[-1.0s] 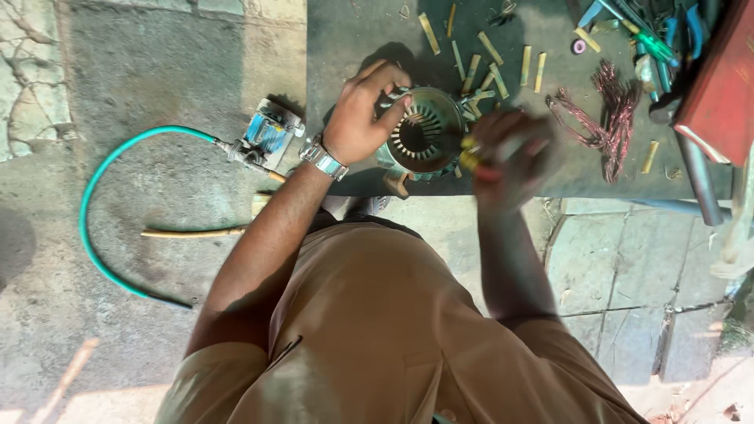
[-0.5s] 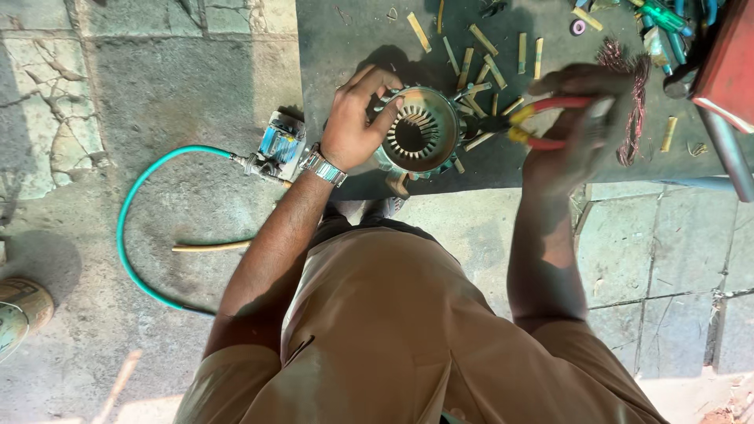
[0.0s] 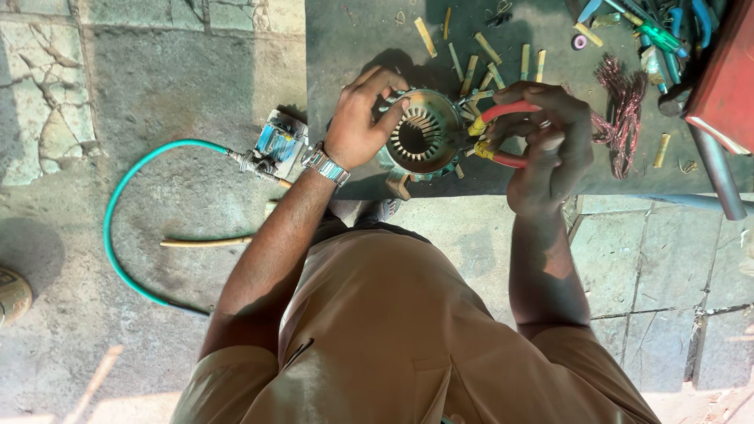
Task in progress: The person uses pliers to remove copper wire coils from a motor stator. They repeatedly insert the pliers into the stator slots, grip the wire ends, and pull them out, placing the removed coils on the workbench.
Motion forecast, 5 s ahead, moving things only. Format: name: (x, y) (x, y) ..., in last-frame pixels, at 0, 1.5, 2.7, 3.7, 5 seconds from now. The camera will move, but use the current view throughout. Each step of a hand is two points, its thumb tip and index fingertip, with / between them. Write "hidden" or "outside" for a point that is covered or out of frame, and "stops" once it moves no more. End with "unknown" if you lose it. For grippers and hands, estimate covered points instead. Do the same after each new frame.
red and yellow handled pliers: (484, 135) (450, 157) (604, 126) (526, 133) (489, 130)
round metal motor stator: (419, 133) (419, 140) (418, 135) (447, 146) (441, 142)
left hand: (404, 103)/(401, 91) (406, 105)/(405, 91) (403, 105)/(399, 93) (420, 120)/(411, 108) (423, 108)/(412, 85)
right hand: (558, 139)/(537, 92) (443, 166)/(435, 166) (724, 138)/(696, 87) (631, 140)/(595, 74) (527, 94)/(527, 98)

